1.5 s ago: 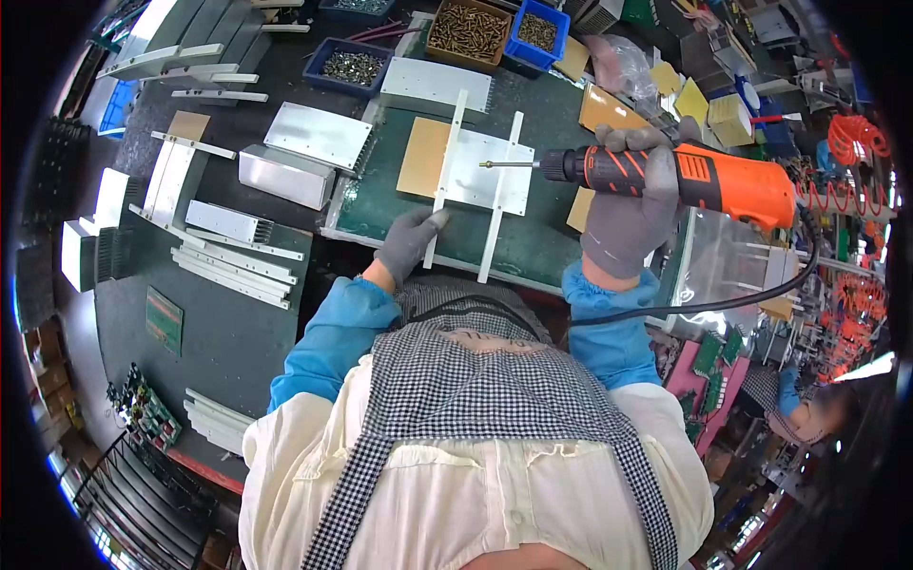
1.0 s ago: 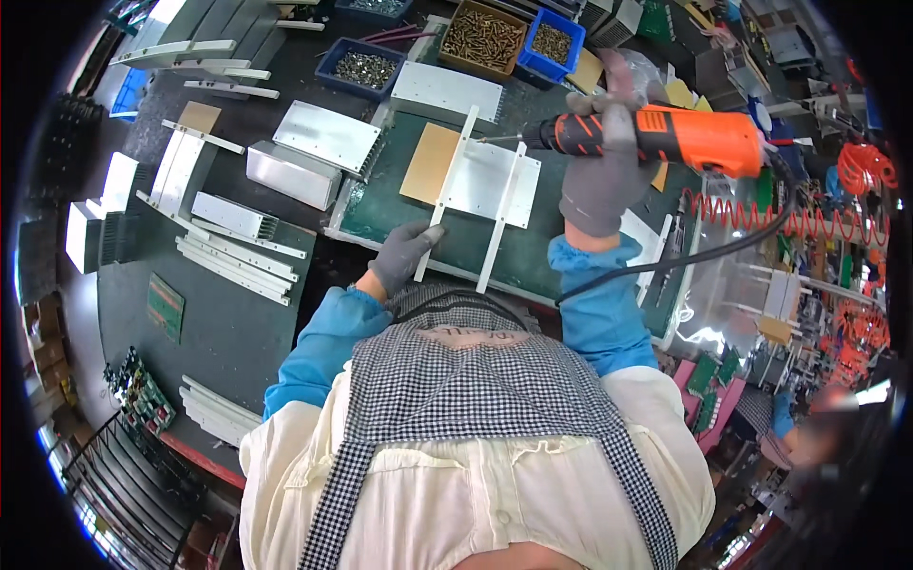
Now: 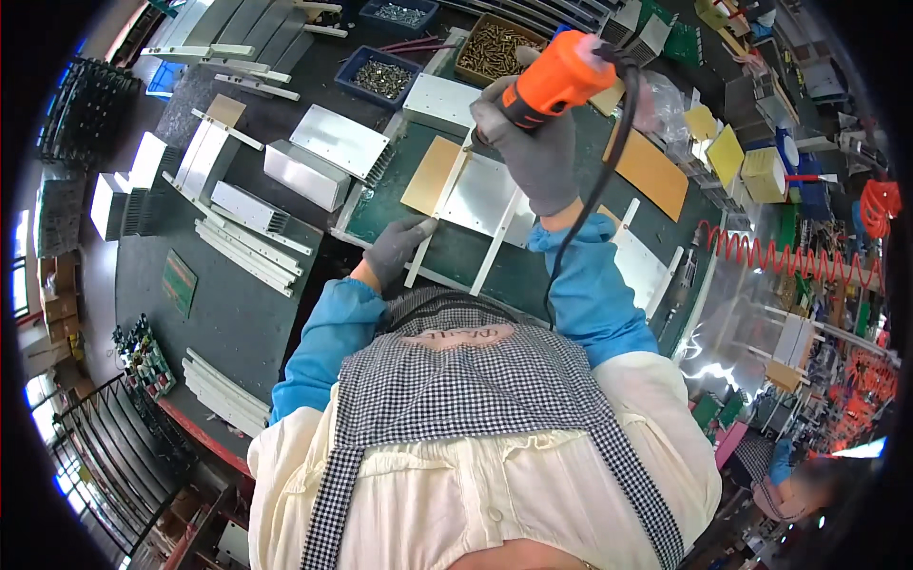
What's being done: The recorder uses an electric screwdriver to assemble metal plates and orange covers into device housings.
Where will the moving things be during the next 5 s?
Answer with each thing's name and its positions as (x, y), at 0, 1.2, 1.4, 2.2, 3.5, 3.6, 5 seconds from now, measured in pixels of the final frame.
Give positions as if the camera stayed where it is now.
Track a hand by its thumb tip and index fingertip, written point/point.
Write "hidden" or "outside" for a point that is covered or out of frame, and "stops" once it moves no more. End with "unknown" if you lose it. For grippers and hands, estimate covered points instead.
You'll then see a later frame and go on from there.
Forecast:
orange electric screwdriver: (545, 88) (554, 89) (535, 84) (511, 72) (487, 42) (500, 45) (511, 137)
left hand: (432, 224)/(439, 228) (434, 219)/(434, 218) (432, 216)/(425, 203) (420, 217)/(421, 209) (426, 217)/(426, 213) (422, 215)/(423, 213) (385, 207)/(400, 200)
right hand: (483, 113)/(512, 65) (493, 102)/(511, 94) (473, 108)/(501, 75) (451, 94)/(472, 78) (431, 90)/(462, 59) (440, 82)/(466, 59) (466, 135)/(500, 89)

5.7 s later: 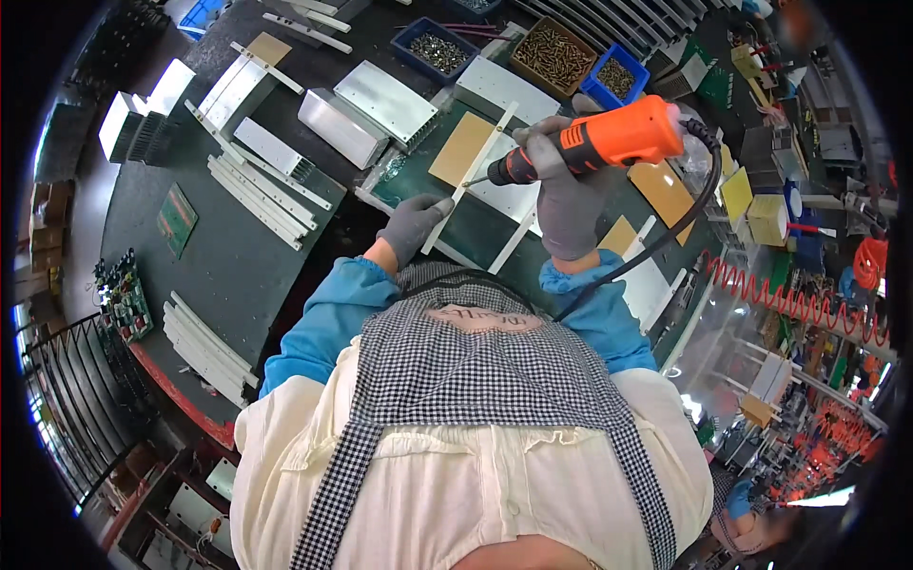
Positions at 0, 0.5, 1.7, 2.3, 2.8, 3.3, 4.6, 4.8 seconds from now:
orange electric screwdriver: (588, 144) (538, 118) (628, 107) (575, 50) (597, 60) (627, 137) (716, 303) (728, 289)
white metal rail: (521, 231) (521, 231) (521, 231) (521, 231) (521, 231) (521, 231) (552, 210) (560, 215)
left hand: (448, 203)/(446, 208) (448, 173)/(452, 184) (450, 155)/(439, 160) (449, 155)/(440, 163) (405, 166)/(418, 155) (445, 178)/(459, 172) (512, 227)/(501, 236) (525, 236)/(520, 242)
right hand: (538, 141)/(575, 105) (472, 152)/(499, 94) (584, 90)/(622, 69) (524, 70)/(539, 60) (543, 67)/(566, 28) (592, 123)/(616, 89) (729, 291)/(743, 284) (734, 273)/(750, 263)

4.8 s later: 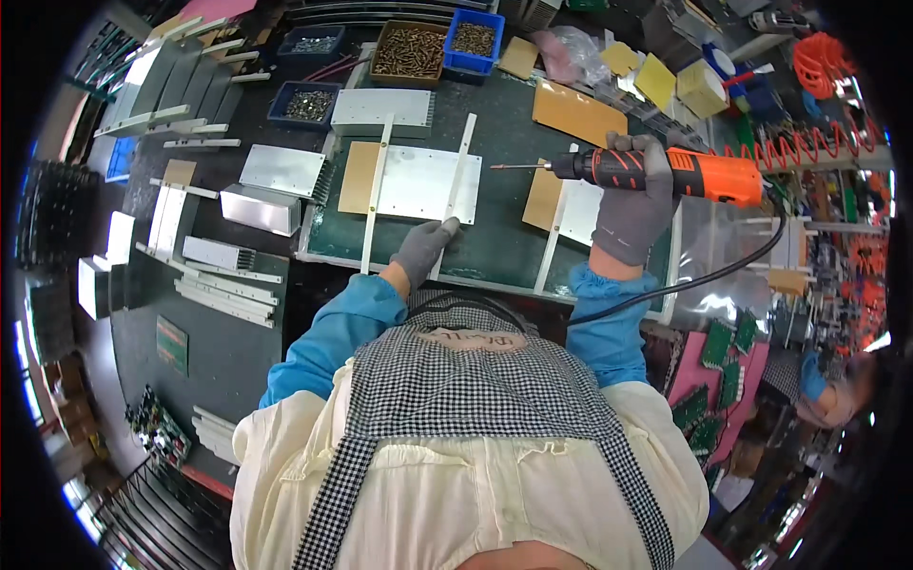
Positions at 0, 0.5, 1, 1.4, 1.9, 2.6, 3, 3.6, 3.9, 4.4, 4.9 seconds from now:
orange electric screwdriver: (659, 171) (627, 114) (611, 105) (567, 66) (563, 64) (617, 80) (618, 154) (598, 168) (613, 174) (623, 199) (541, 189)
white metal rail: (455, 191) (482, 202) (490, 199) (493, 206) (502, 210) (503, 235) (503, 235) (503, 235) (503, 235) (492, 219) (482, 251)
left hand: (455, 224)/(458, 232) (470, 238)/(479, 234) (472, 236)/(480, 233) (473, 235)/(479, 232) (472, 234)/(479, 230) (435, 239)/(441, 228) (451, 242)/(454, 229) (460, 253)/(452, 239) (460, 247)/(447, 240) (470, 256)/(471, 262) (469, 260)/(467, 261)
right hand: (652, 150)/(671, 132) (573, 102)/(590, 82) (536, 108)/(542, 94) (496, 92)/(507, 85) (490, 90)/(504, 71) (521, 83)/(531, 52) (550, 135)/(542, 90) (544, 146)/(544, 112) (562, 143)/(567, 114) (534, 185)/(543, 130) (471, 210)/(468, 153)

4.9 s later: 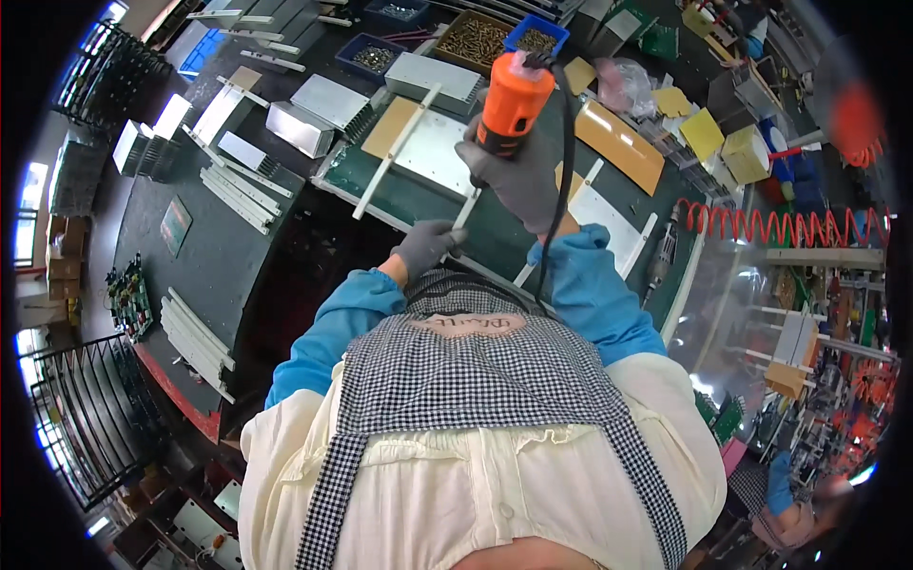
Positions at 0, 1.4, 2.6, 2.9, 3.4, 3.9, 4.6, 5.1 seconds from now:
orange electric screwdriver: (509, 111) (709, 398) (660, 319) (667, 323) stops
white metal rail: (468, 207) (444, 156) stops
aluminium heat sink assembly with rails and orange tab: (605, 225) (605, 225) (605, 225) (605, 225) (605, 225) (605, 225) (604, 227) (564, 204)
left hand: (463, 232)/(462, 235) (426, 224)/(437, 230) (469, 236)/(480, 223) (467, 182)/(476, 168) (486, 42)/(477, 32) (487, 221)/(486, 185) (468, 191)/(464, 163) (442, 170)/(443, 143)
right hand: (463, 153)/(477, 105) (733, 386)/(736, 373) (678, 309)/(667, 294) (657, 302)/(652, 283) (555, 298)/(547, 275) (520, 274)/(508, 265) (632, 211)/(623, 185) (690, 236)/(670, 213)

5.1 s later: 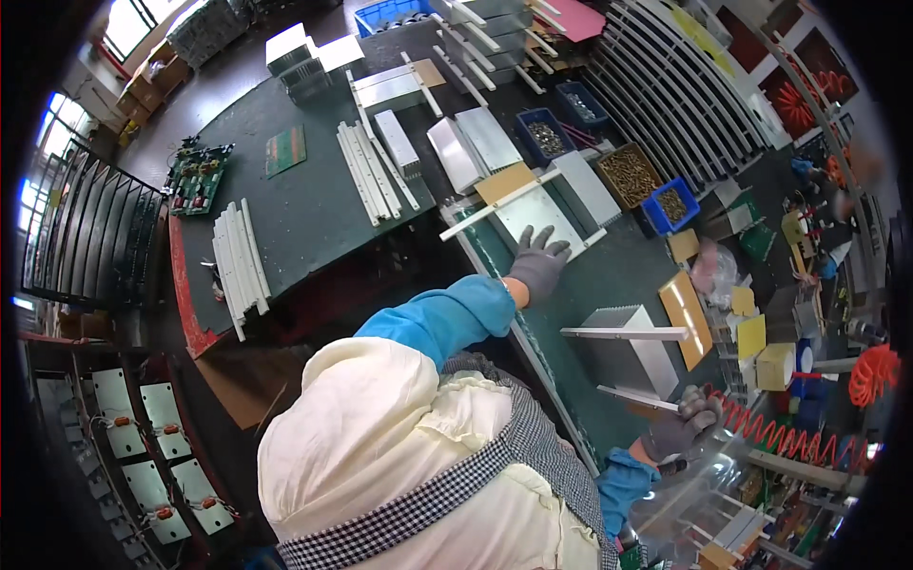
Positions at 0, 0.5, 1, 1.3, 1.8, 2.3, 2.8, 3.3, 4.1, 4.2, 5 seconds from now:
aluminium heat sink assembly with rails and orange tab: (632, 352) (616, 364) (606, 385) (592, 373) (601, 357) (620, 382) (623, 377) (605, 373) (614, 370) stops
aluminium heat sink assembly with rails and orange tab: (389, 87) (389, 87) (390, 87) (371, 64) (526, 171) (658, 354) (658, 353) stops
left hand: (554, 272)/(566, 250) (355, 115)/(356, 95) (356, 85)/(355, 84) (338, 55)/(340, 59) (486, 121)/(498, 118) (676, 305)/(662, 311) (676, 303)/(656, 316) (673, 306)/(656, 319) (637, 326)/(627, 321) stops
right hand: (713, 419)/(707, 397) (666, 402)/(658, 404) (655, 411)/(656, 408) (644, 407)/(650, 404) (650, 395)/(644, 398) (656, 425)/(656, 429) (654, 425)/(661, 429) (672, 389)/(666, 394) stops

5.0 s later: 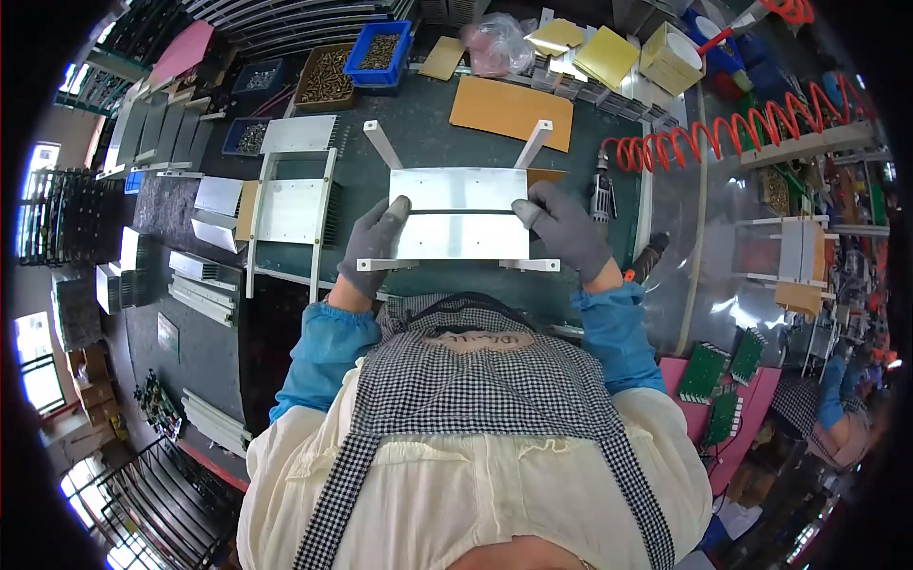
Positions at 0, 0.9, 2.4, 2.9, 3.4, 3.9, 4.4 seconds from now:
aluminium heat sink assembly with rails and orange tab: (461, 237) (460, 242) (427, 238) (459, 256) (457, 261) stops
aluminium heat sink assembly with rails and orange tab: (458, 190) (468, 177) hidden (460, 149) (459, 157) stops
orange cover plate: (512, 111) (512, 111) (502, 174) (470, 201) (464, 205) (482, 207) (480, 212)
left hand: (402, 201)/(413, 201) (400, 205)/(407, 207) (413, 214)/(416, 205) (404, 216)/(409, 202) (404, 221)/(406, 205) (392, 204)/(404, 196) (412, 207)/(410, 201)
right hand: (521, 208)/(527, 209) (563, 134)/(572, 107) (468, 234)/(442, 231) (449, 286)/(434, 290) (547, 208)/(541, 195) stops

